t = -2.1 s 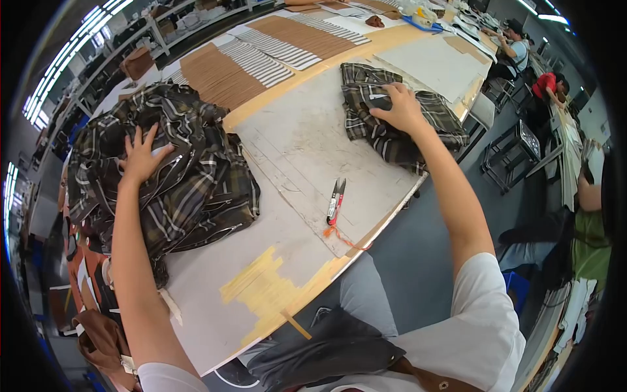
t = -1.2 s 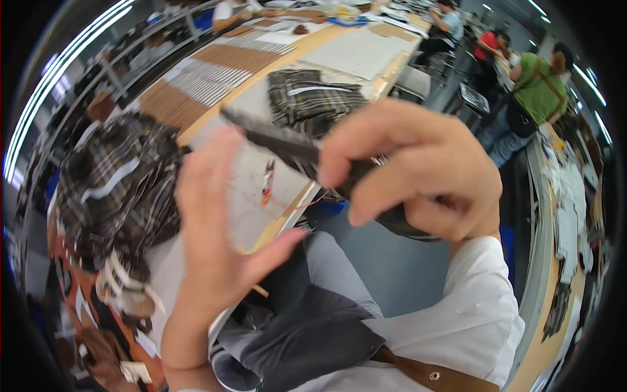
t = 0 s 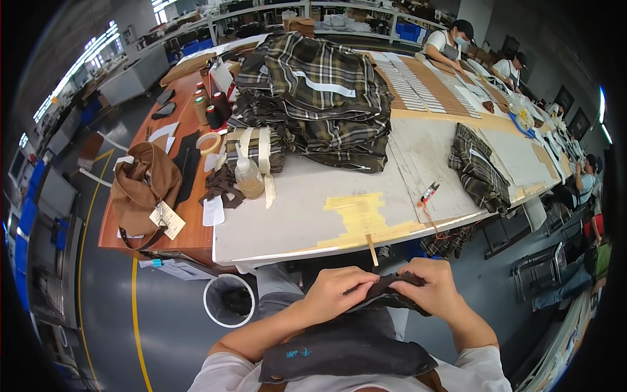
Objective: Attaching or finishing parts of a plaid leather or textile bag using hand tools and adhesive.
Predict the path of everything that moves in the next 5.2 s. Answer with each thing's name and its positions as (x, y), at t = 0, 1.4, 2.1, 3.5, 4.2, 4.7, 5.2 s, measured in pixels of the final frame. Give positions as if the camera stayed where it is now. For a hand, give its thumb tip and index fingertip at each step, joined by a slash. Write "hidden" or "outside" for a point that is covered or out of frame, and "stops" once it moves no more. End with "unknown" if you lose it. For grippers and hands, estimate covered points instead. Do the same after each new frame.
dark plaid zippered fabric pouch: (390, 292) (372, 291) (358, 301) (356, 286) (356, 286) (364, 272) (372, 278)
left hand: (367, 285)/(374, 278) (362, 295)/(368, 286) (347, 301)/(360, 298) (365, 273)/(373, 276) (365, 269)/(372, 272) (359, 253)/(367, 253) (366, 264)/(366, 267)
right hand: (395, 283)/(400, 274) (382, 284)/(385, 276) (376, 303)/(378, 289) (382, 277)/(383, 277) (383, 271)/(384, 272) (375, 267)/(381, 259) (381, 259)/(383, 258)

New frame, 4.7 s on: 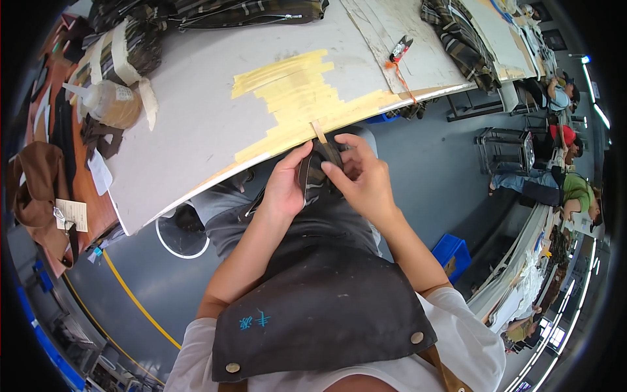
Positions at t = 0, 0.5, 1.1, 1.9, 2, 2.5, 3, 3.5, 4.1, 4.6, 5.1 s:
dark plaid zippered fabric pouch: (318, 171) (330, 174) (334, 183) (317, 169) (318, 166) (320, 170) (320, 170) (321, 170) (334, 173) stops
left hand: (304, 143)/(316, 140) (317, 151)/(318, 154) (313, 162)/(318, 162) (308, 160)/(307, 159) (310, 157)/(308, 155) (310, 155)/(307, 155) (307, 151)/(307, 151) (308, 148)/(306, 148) (312, 143)/(311, 146) stops
right hand: (332, 163)/(339, 151) (339, 151)/(342, 149) (323, 155)/(322, 149) (322, 162)/(327, 156) (323, 158)/(328, 154) (322, 152)/(327, 149) (320, 150)/(325, 145) (319, 148)/(323, 143) (325, 141)/(329, 139) (324, 144)/(327, 140) (324, 151)/(326, 139)

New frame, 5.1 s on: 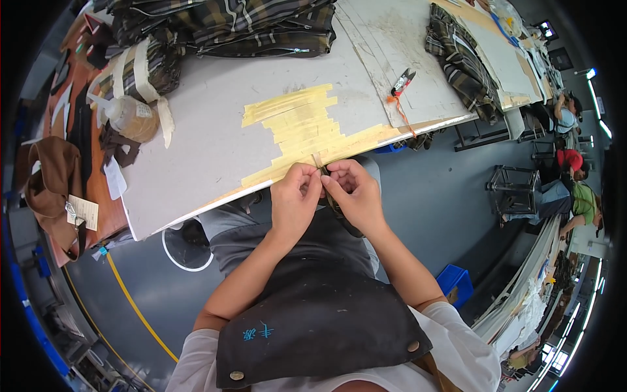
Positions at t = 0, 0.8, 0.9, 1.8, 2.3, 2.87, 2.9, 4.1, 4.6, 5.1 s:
dark plaid zippered fabric pouch: (333, 201) (335, 203) (334, 203) (327, 198) (328, 199) (320, 199) (320, 203) (346, 243) (358, 218) (341, 238)
left hand: (319, 174)/(315, 174) (317, 180)/(322, 168) (317, 179)/(323, 169) (321, 178)/(325, 170) (322, 179)/(325, 170) (316, 186)/(317, 184) (315, 192)/(315, 192) (298, 263)/(329, 225) (313, 212)/(338, 206) (314, 211)/(336, 210)
right hand: (326, 181)/(329, 170) (323, 175)/(325, 170) (324, 173)/(327, 170) (327, 169)/(329, 171) (326, 170)/(326, 171) (332, 215)/(333, 183) (332, 222)/(335, 189) (378, 239)/(380, 232) (394, 222)/(396, 209) (346, 225)/(344, 207)

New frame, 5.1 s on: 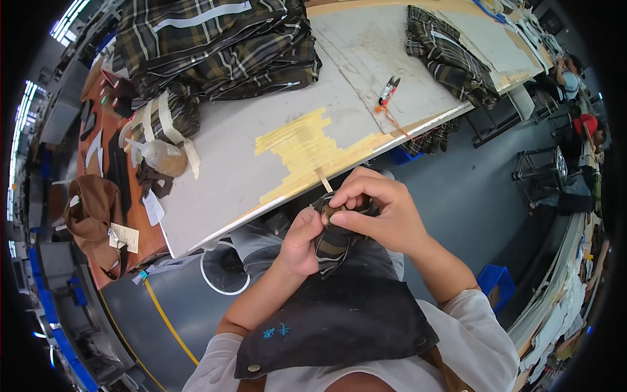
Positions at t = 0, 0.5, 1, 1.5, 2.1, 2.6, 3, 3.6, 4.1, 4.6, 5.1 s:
dark plaid zippered fabric pouch: (338, 233) (341, 237) (342, 241) (345, 244) (354, 238) (361, 240) (374, 200) (348, 177) (350, 177) (349, 181) (352, 182)
left hand: (312, 212)/(333, 211) (317, 200)/(349, 196) (316, 200)/(346, 199) (310, 204)/(344, 203) (319, 206)/(346, 205) (352, 265)/(353, 236) (275, 263)/(271, 247) (264, 201)/(264, 186) (269, 199)/(269, 183) (273, 194)/(273, 183) (275, 191)/(275, 186)
right hand: (339, 220)/(335, 205) (330, 212)/(337, 202) (330, 228)/(334, 200) (343, 216)/(333, 200) (333, 241)/(328, 197) (377, 238)/(381, 224) (443, 144)/(439, 143) (417, 125)/(414, 129) (418, 132)/(416, 134) unknown

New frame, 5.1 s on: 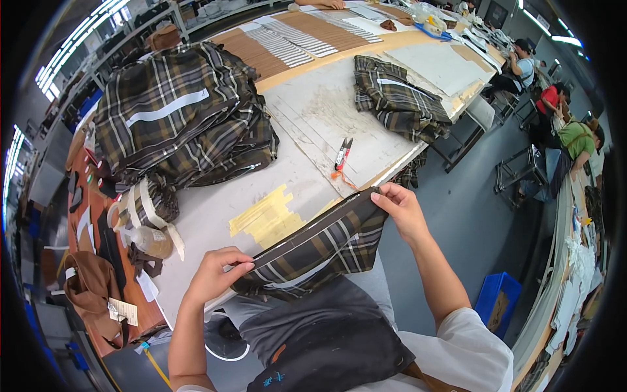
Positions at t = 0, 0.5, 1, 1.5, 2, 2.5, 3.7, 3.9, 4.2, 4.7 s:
dark plaid zippered fabric pouch: (316, 248) (302, 254) (386, 271) (400, 309) (399, 337) (340, 351) (307, 287) (311, 285) (317, 292) (318, 298)
left hand: (250, 267)/(250, 262) (243, 244)/(255, 237) (333, 342)/(337, 333) (416, 285)/(417, 254) (378, 317)/(389, 305) (293, 353)/(310, 316) (250, 311)/(267, 302) (253, 308)/(271, 300) (294, 297)/(304, 289) (313, 285)/(329, 276)
right hand: (373, 196)/(375, 196) (381, 181)/(381, 182) (421, 200)/(419, 197) (423, 321)/(433, 271) (414, 309)/(415, 297) (334, 336)/(322, 322) (361, 253)/(364, 233) (354, 264)/(355, 238) (361, 277)/(359, 247) (331, 284)/(332, 277)

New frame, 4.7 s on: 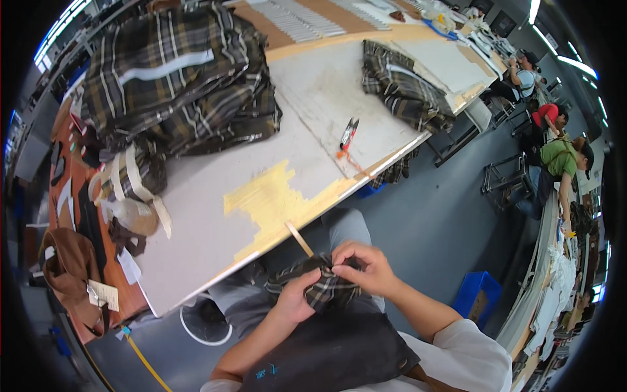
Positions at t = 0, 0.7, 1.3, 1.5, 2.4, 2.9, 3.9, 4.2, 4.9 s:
dark plaid zippered fabric pouch: (318, 284) (307, 276) (306, 275) (305, 276) (317, 273) stops
left hand: (314, 270)/(329, 260) (310, 263)/(324, 257) (310, 261)/(325, 256) (310, 261)/(325, 256) (304, 245)/(311, 237) (306, 237)/(303, 239) (307, 255)/(309, 253) stops
right hand: (334, 269)/(336, 262) (330, 259)/(330, 254) (329, 257)/(330, 255) (327, 258)/(327, 255) (328, 257)/(330, 254) (319, 243)/(320, 240) (316, 251)/(313, 244) stops

